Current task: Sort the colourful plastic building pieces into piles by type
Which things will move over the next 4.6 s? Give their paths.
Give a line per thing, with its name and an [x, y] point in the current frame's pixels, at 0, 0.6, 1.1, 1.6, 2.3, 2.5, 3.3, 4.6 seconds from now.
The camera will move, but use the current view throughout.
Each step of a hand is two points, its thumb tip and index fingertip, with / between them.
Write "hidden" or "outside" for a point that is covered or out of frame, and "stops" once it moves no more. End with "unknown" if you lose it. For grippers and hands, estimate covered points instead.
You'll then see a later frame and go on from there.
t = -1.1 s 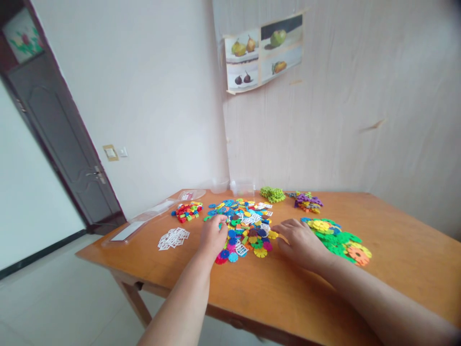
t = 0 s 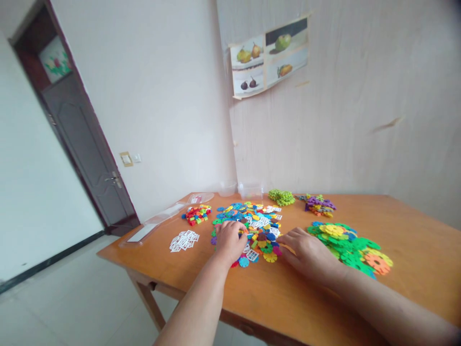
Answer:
small plastic building block: hidden [218, 221] [189, 215] [189, 213] [192, 212] [191, 212] [191, 212] hidden
white lattice window piece: hidden hidden hidden hidden hidden hidden [245, 225] [256, 224]
left hand: [244, 235]/[246, 232] [221, 219]/[222, 215] [192, 217]/[192, 214] [191, 214]/[191, 215] [195, 215]/[194, 216] [196, 216]/[195, 215] [192, 216]/[192, 215] [256, 227]/[256, 226]
right hand: [281, 248]/[277, 246] [276, 259]/[273, 264] [275, 259]/[276, 265] [275, 259]/[273, 264] [273, 260]/[274, 267] [273, 260]/[274, 266] [274, 258]/[273, 264] [273, 258]/[272, 260]

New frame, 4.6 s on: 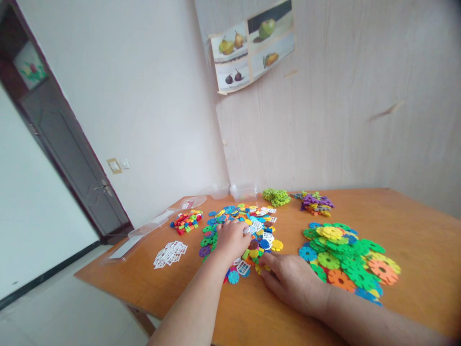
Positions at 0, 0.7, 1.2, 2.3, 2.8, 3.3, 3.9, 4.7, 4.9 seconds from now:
white lattice window piece: [247, 231] [235, 228] [179, 241] hidden hidden hidden hidden hidden hidden
white lattice window piece: hidden hidden hidden [244, 234] [248, 231] [205, 230] [184, 250] [181, 243] hidden
left hand: [248, 234]/[249, 232] [232, 224]/[236, 224] [178, 236]/[178, 234] [229, 230]/[233, 227] [245, 233]/[247, 236] [203, 229]/[205, 228] [180, 245]/[177, 241] [181, 245]/[179, 244] [183, 241]/[182, 237]

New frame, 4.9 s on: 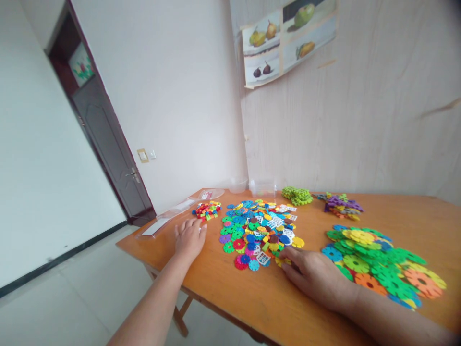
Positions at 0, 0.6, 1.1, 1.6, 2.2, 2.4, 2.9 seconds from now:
left hand: [205, 226]/[204, 223] [244, 213]/[245, 211] [240, 218]/[242, 221] [234, 214]/[235, 221] [236, 212]/[238, 220] [238, 212]/[240, 223] [239, 212]/[242, 223]
right hand: [288, 265]/[284, 265] [287, 265]/[281, 265] [287, 265]/[277, 258] [288, 259]/[278, 252] [276, 248]/[282, 228] [274, 237]/[276, 221] [259, 223]/[253, 217]

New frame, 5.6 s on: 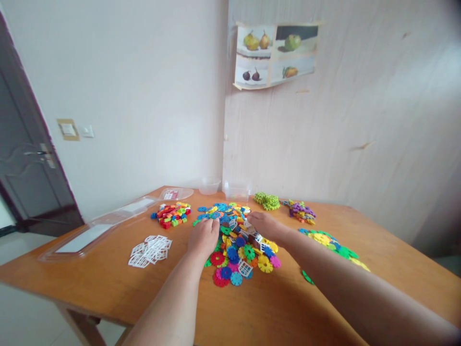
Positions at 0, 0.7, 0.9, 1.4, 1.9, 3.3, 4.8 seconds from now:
white lattice window piece: [232, 224] [232, 224] [232, 224] [232, 224] [234, 228] [167, 242] hidden
left hand: [217, 219]/[216, 231] [220, 220]/[221, 228] [223, 222]/[225, 225] [236, 235]/[230, 231] [233, 234]/[229, 231] [165, 238]/[160, 244] [162, 238]/[158, 238]
right hand: [243, 223]/[243, 220] [254, 226]/[250, 224] [265, 252]/[266, 260] [274, 294]/[282, 307] [275, 292]/[282, 307] [273, 292]/[280, 304] [273, 292]/[279, 305]

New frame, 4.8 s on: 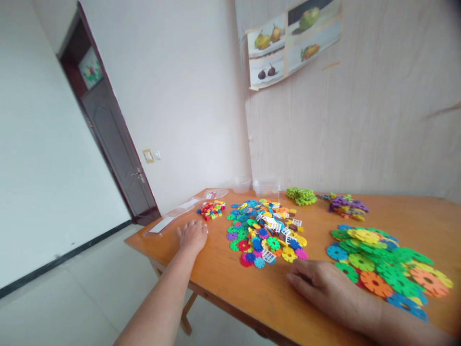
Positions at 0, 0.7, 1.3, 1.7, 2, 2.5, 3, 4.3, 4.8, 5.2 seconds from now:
white lattice window piece: hidden [262, 216] [267, 219] [265, 220] [261, 216] [216, 222] [204, 231] [202, 227] hidden hidden
left hand: [204, 226]/[202, 226] [245, 219]/[245, 212] [269, 222]/[268, 218] [266, 223]/[264, 219] [260, 220]/[259, 215] [216, 225]/[214, 222] [204, 233]/[204, 231] [207, 226]/[200, 223] [201, 226]/[200, 225] [201, 226]/[200, 226]

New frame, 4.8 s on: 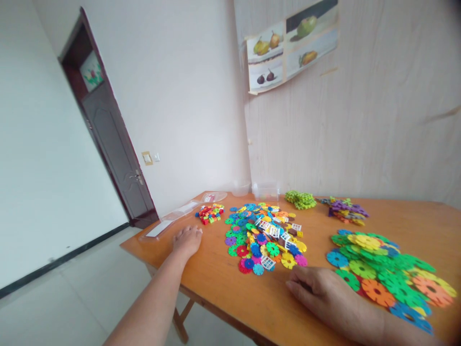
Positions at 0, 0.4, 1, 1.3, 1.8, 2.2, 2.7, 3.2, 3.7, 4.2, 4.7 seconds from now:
green snowflake disc: [250, 227] [250, 227] [250, 227] [250, 227] [251, 226] [252, 219] [306, 251] [339, 243] [349, 247] hidden hidden
left hand: [199, 230]/[198, 229] [199, 230]/[198, 230] [219, 228]/[219, 219] [240, 221]/[241, 216] [246, 226]/[245, 220] [246, 219]/[245, 214] [298, 243]/[295, 232] [243, 230]/[243, 228] [227, 243]/[229, 244] stops
right hand: [292, 284]/[299, 298] [291, 284]/[299, 299] [291, 281]/[299, 295] [291, 282]/[298, 295] [292, 282]/[301, 295] [292, 281]/[301, 293] [302, 259]/[292, 236] [334, 246]/[329, 236] [349, 251]/[342, 242] [299, 255]/[294, 249] [269, 253]/[275, 248]

